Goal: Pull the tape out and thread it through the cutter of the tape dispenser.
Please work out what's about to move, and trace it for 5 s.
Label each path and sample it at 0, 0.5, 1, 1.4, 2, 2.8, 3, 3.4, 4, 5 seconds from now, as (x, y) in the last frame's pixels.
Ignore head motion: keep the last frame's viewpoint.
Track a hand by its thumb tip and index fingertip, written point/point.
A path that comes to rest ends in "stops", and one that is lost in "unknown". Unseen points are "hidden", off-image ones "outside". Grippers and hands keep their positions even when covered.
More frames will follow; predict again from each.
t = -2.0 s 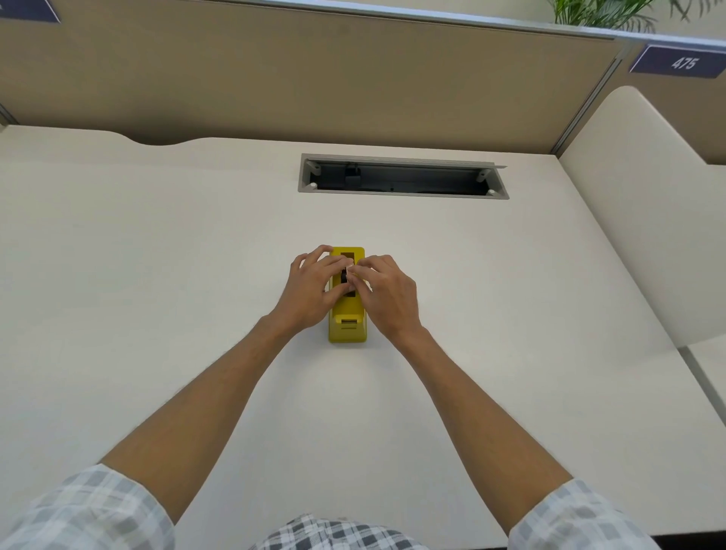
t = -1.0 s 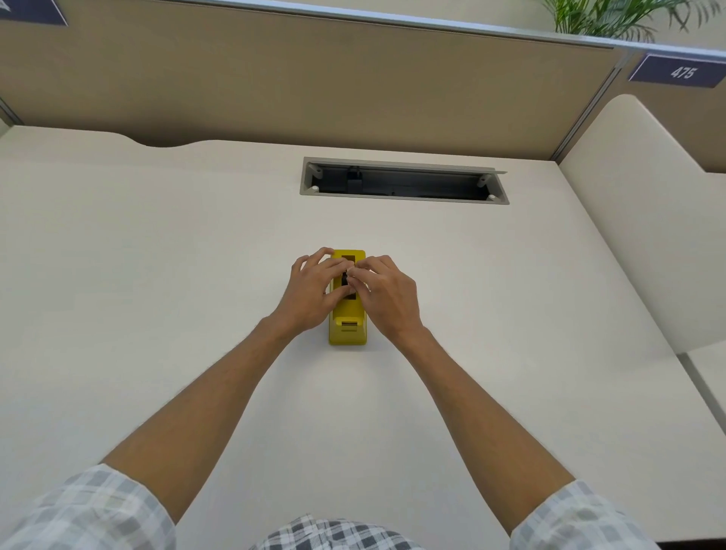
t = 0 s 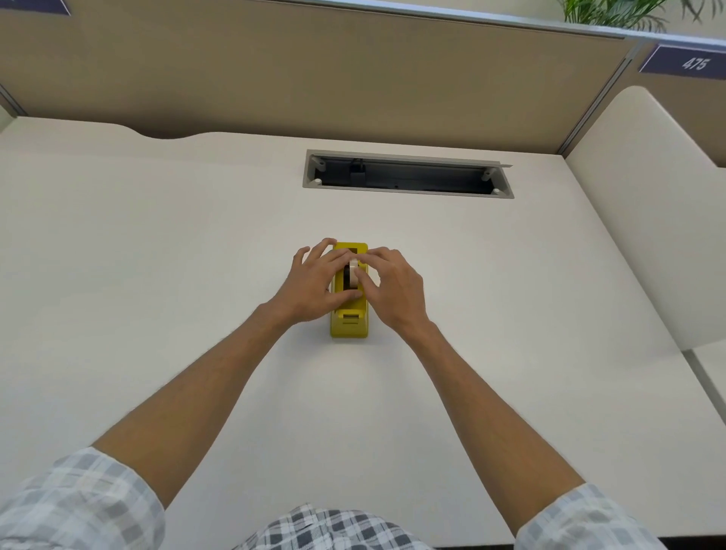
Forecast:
left hand: (359, 286)/(354, 254) (355, 287)/(352, 255) (358, 281)/(356, 254) (356, 275)/(354, 255) stops

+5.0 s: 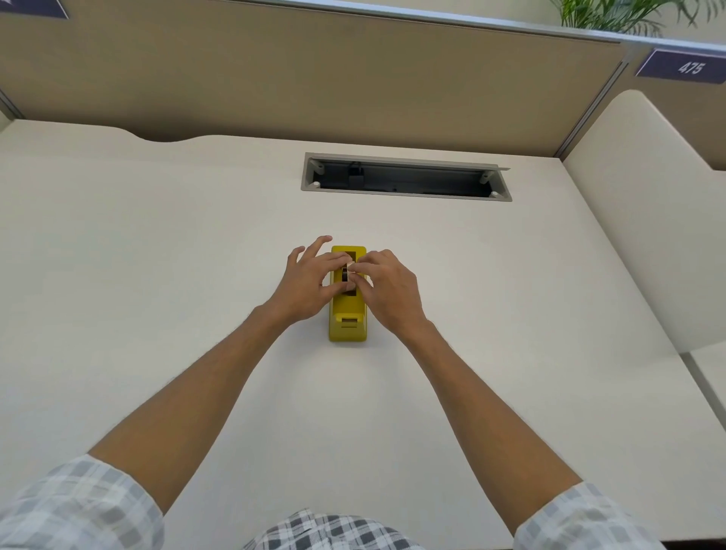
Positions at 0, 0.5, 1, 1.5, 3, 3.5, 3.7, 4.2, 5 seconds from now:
right hand: (355, 270)/(351, 272) (354, 265)/(355, 265) (357, 266)/(357, 270) (358, 279)/(358, 284) (358, 317)/(359, 319) (356, 318)/(358, 319) (358, 315)/(359, 317) (361, 298)/(363, 300) (359, 246)/(360, 244)

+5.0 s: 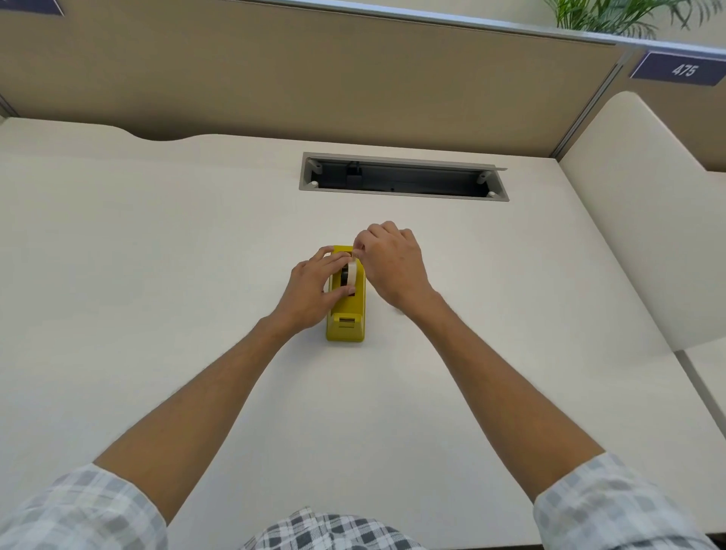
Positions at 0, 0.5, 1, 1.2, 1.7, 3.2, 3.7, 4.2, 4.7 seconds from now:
right hand: (358, 245)/(359, 243) (354, 246)/(357, 246) (354, 248)/(356, 250) (353, 250)/(355, 247) (352, 255)/(362, 250) (342, 283)/(349, 260) (343, 280)/(349, 257) (347, 280)/(348, 258) (350, 279)/(348, 254)

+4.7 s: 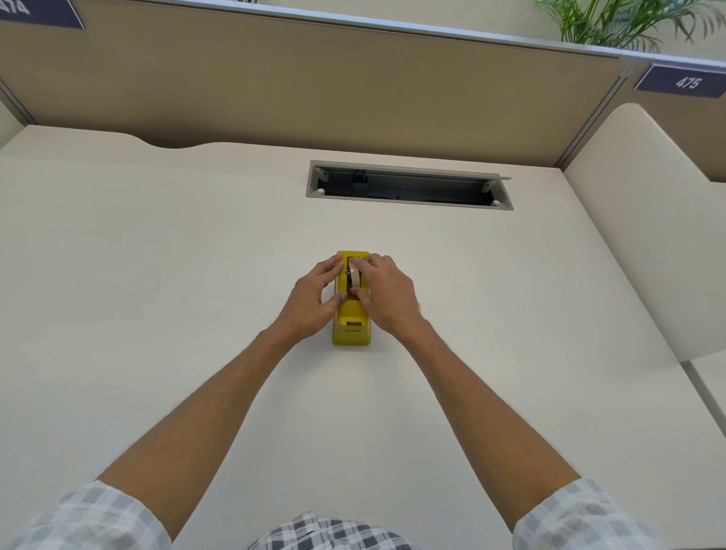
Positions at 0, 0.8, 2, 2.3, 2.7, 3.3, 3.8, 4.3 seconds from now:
left hand: (345, 294)/(342, 260) (359, 288)/(353, 255) (352, 291)/(366, 271) (355, 284)/(349, 259) (370, 278)/(365, 266) (361, 275)/(352, 256) (347, 305)/(336, 274) (347, 287)/(353, 256)
right hand: (355, 285)/(354, 260) (354, 282)/(358, 257) (364, 287)/(361, 272) (367, 282)/(369, 274) (361, 285)/(364, 278) (354, 274)/(362, 277) (353, 276)/(355, 285) (352, 275)/(358, 287)

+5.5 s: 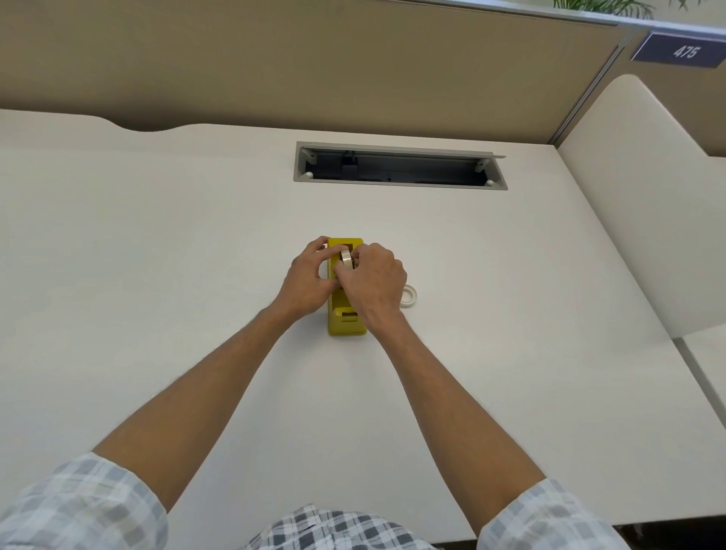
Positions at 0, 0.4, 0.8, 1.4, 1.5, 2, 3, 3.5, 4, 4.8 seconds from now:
left hand: (341, 276)/(344, 246) (346, 282)/(348, 251) (347, 281)/(344, 245) (351, 273)/(346, 248) (350, 273)/(345, 247) (351, 272)/(345, 248) (341, 280)/(336, 240) (341, 279)/(335, 243) (335, 278)/(332, 242) (334, 278)/(329, 249)
right hand: (343, 259)/(353, 264) (340, 264)/(352, 262) (351, 271)/(353, 262) (350, 265)/(351, 263) (350, 265)/(351, 265) (352, 260)/(352, 261) (356, 258)/(357, 261) (353, 277)/(355, 280) (355, 294)/(356, 298) (355, 325)/(358, 324)

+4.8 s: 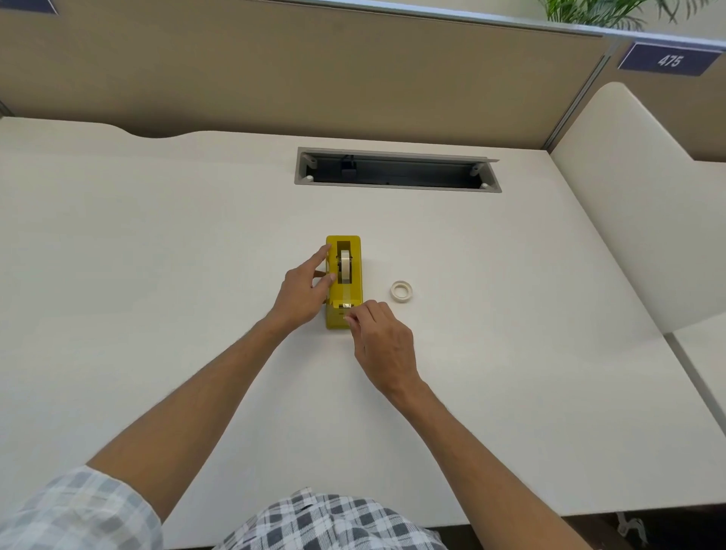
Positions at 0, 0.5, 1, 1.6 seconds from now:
left hand: (332, 273)/(327, 246) (345, 305)/(344, 298) (344, 313)/(340, 300) (345, 313)/(341, 300)
right hand: (352, 316)/(354, 316) (353, 314)/(355, 312) (357, 327)/(354, 315) (351, 292)/(351, 295)

